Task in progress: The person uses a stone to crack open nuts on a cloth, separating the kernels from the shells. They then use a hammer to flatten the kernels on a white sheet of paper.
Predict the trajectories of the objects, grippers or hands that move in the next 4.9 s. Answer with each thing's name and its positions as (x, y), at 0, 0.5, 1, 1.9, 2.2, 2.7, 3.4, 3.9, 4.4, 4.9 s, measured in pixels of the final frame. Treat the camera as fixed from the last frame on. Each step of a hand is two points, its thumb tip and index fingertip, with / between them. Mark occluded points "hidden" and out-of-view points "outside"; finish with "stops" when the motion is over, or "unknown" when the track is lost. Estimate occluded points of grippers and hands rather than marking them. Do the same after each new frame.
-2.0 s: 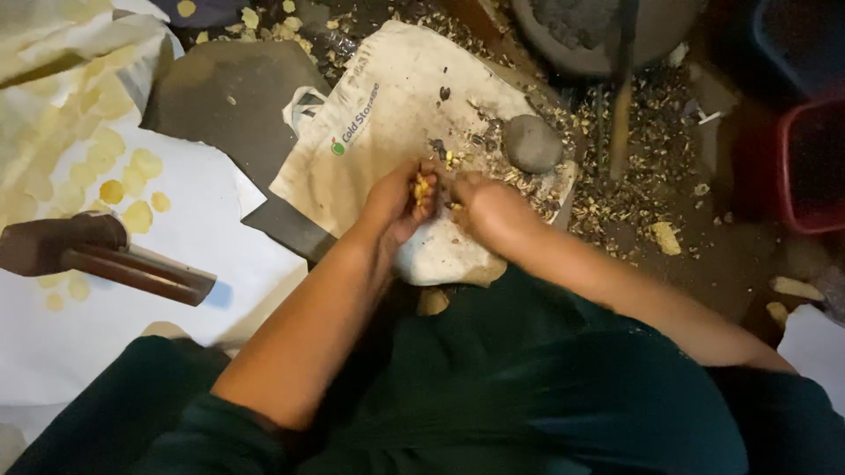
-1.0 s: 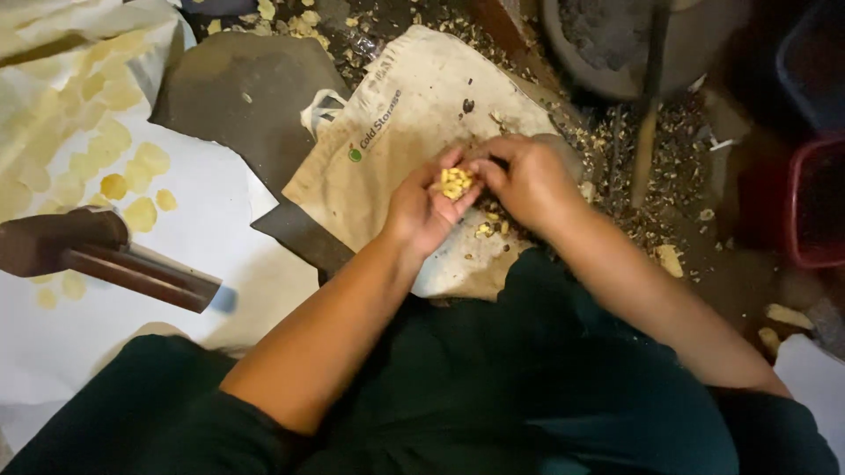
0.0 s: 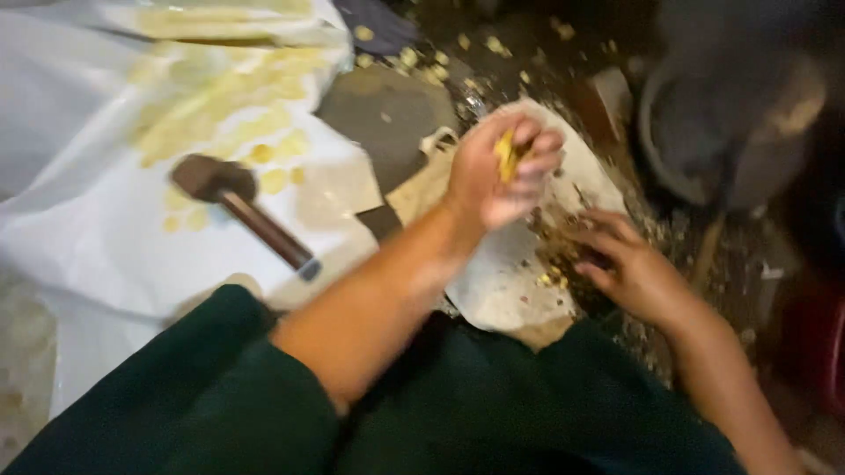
brown-handled hammer: (235, 201) (235, 201) (324, 184) (344, 142) (327, 116) (432, 74) (333, 137) (343, 144) (328, 160) (295, 106)
handful of yellow nut kernels: (506, 154) (79, 150) hidden hidden hidden (271, 192) stops
left hand: (520, 117)/(522, 136) outside (264, 164)/(265, 158) (263, 167)/(242, 146) (248, 171)/(236, 161) (332, 159)/(325, 155) (231, 178)/(217, 177) (290, 185)/(292, 180) (219, 176)/(218, 171) (310, 188)/(307, 165)
right hand: (574, 263)/(566, 234) (279, 239)/(290, 212) (324, 210)/(345, 180) (339, 174)/(371, 160) (320, 156)/(342, 141) (388, 166)/(419, 163) (328, 167)/(346, 162) (342, 194)/(368, 167) (328, 186)/(348, 172) (300, 151)/(326, 189)

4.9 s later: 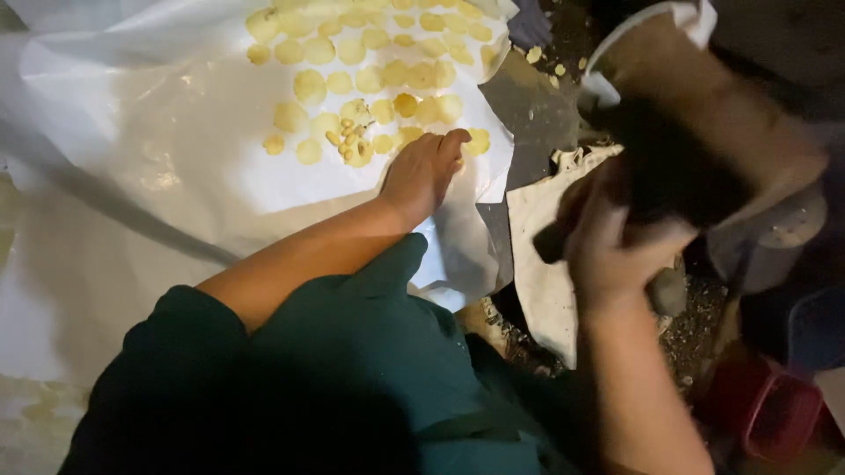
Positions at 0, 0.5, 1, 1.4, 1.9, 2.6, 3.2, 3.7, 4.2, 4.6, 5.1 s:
brown-handled hammer: (680, 139) (485, 153) (486, 125) (488, 141) (446, 170) (489, 135) (431, 150) (480, 133) (401, 169) (398, 174) (512, 142)
left hand: (453, 164)/(464, 141) (368, 148)/(360, 116) (359, 133)/(350, 120) (409, 163)/(416, 159) (357, 138)/(356, 117) (396, 172)/(393, 165) (329, 134)/(329, 121) (374, 174)/(369, 165) (315, 138)/(320, 132) (320, 139)/(329, 138) (359, 154)/(368, 147)
right hand: (613, 168)/(616, 212) (471, 182)/(497, 181) (467, 155)/(493, 151) (462, 177)/(481, 173) (436, 200)/(462, 192) (462, 177)/(485, 164) (425, 186)/(446, 177) (457, 186)/(478, 168) (398, 202)/(423, 188) (394, 204)/(419, 197) (442, 189)/(460, 204)

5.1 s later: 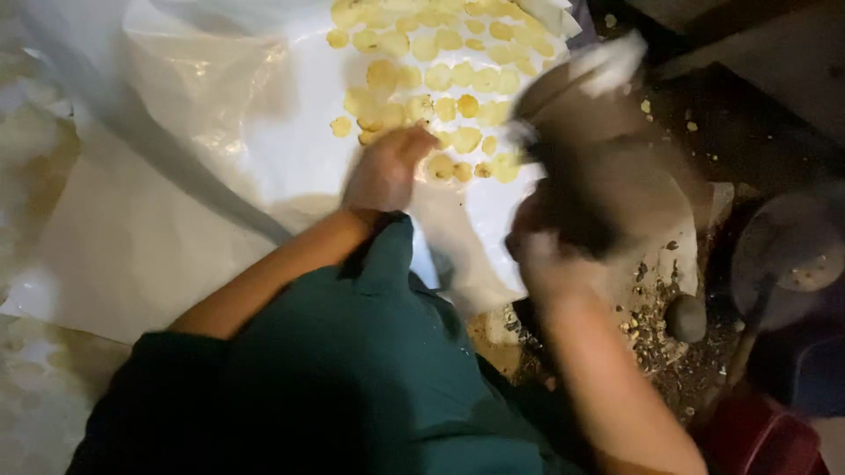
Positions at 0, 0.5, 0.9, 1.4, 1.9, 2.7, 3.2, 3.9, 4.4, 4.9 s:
brown-handled hammer: (594, 152) (478, 140) (481, 148) (425, 183) (425, 173) (400, 167) (393, 162) (361, 165) (391, 171) (495, 213)
left hand: (431, 145)/(438, 141) (376, 131)/(372, 119) (403, 173)/(395, 170) (369, 132)/(368, 114) (361, 127)/(353, 125) (342, 136)/(351, 132) (305, 132)/(305, 116) (279, 157)/(294, 137) (292, 158)/(298, 133) (243, 144)/(246, 149)
right hand: (517, 188)/(531, 205) (464, 172)/(492, 160) (466, 182)/(482, 178) (421, 219)/(450, 204) (420, 204)/(447, 196) (401, 202)/(425, 186) (398, 197)/(417, 175) (372, 202)/(393, 182) (398, 209)/(425, 197) (483, 248)/(507, 242)

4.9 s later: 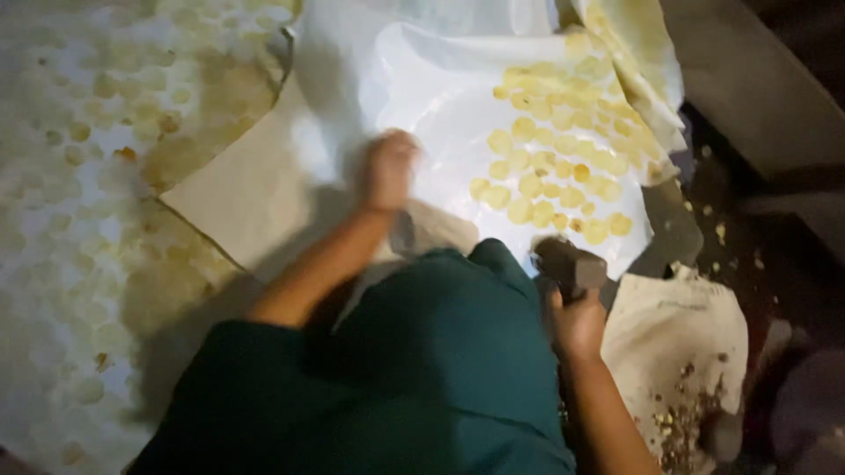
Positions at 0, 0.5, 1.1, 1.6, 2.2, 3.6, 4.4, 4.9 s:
brown-handled hammer: (572, 269) (561, 273) (601, 250) (611, 253) stops
long-handled perforated metal ladle: (811, 450) (811, 450) (811, 450) outside outside outside outside outside
left hand: (401, 152)/(400, 156) (521, 196)/(540, 153) (538, 156)/(556, 114) unknown
right hand: (551, 296)/(573, 299) (541, 293)/(562, 296) (589, 287)/(602, 291) outside outside outside (726, 469)/(727, 464) (671, 445)/(678, 440)

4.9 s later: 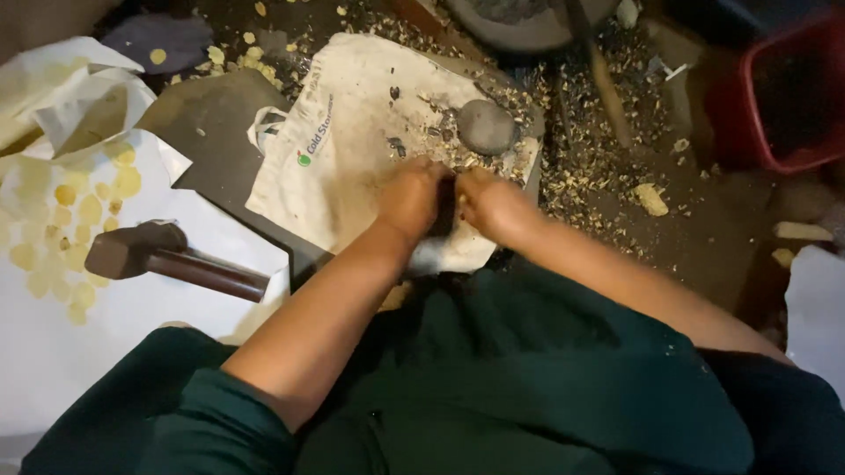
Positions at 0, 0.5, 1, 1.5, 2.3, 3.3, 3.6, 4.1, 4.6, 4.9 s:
handful of yellow nut kernels: hidden hidden hidden hidden hidden hidden hidden (384, 181) (401, 184) (404, 189)
left hand: (434, 185)/(442, 182) (412, 182)/(407, 173) (401, 188)/(389, 184) (449, 204)/(450, 202) (394, 172)/(394, 183) (400, 179)/(410, 179) (387, 180)/(404, 167) (397, 179)/(392, 168) (400, 180)/(412, 176) (403, 186)/(415, 176)
right hand: (466, 206)/(465, 194) (490, 209)/(487, 200) (499, 193)/(499, 181) (487, 191)/(485, 184) (470, 196)/(471, 191) (441, 193)/(443, 190) (443, 199)/(436, 188) (458, 176)/(455, 177) (444, 189)/(439, 173) (438, 203)/(429, 183)

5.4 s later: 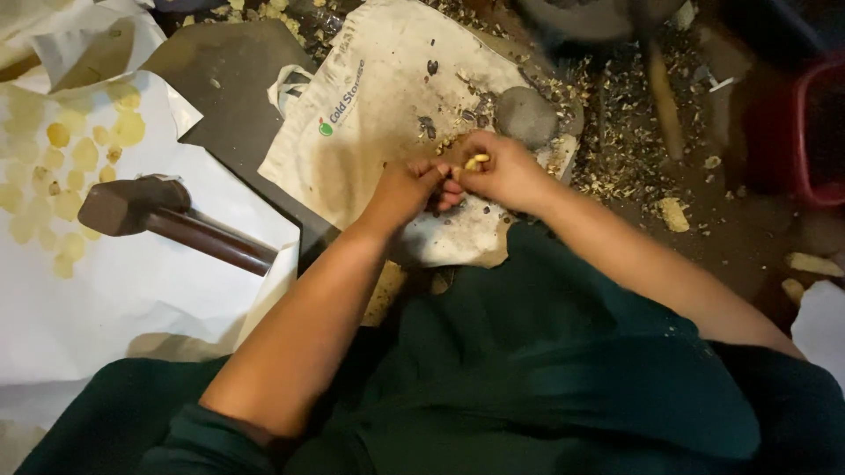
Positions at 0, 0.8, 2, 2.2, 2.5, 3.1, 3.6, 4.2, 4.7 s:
brown-handled hammer: (160, 219) (160, 219) (160, 219) (160, 219) (160, 219) (160, 219) (149, 207) (137, 18) (133, 102)
left hand: (448, 164)/(454, 163) (433, 141)/(441, 153) (462, 168)/(478, 156) (452, 151)/(481, 152) (448, 152)/(486, 153) (377, 85)/(396, 87) (90, 181)/(87, 171) (161, 151)/(168, 147) (119, 214)/(121, 212)
right hand: (461, 179)/(459, 163) (487, 179)/(480, 170) (514, 216)/(510, 201) (502, 192)/(501, 181) (481, 186)/(478, 170) (497, 139)/(481, 129) (160, 241)/(179, 210) (140, 132)/(182, 118) (133, 149)/(161, 124)

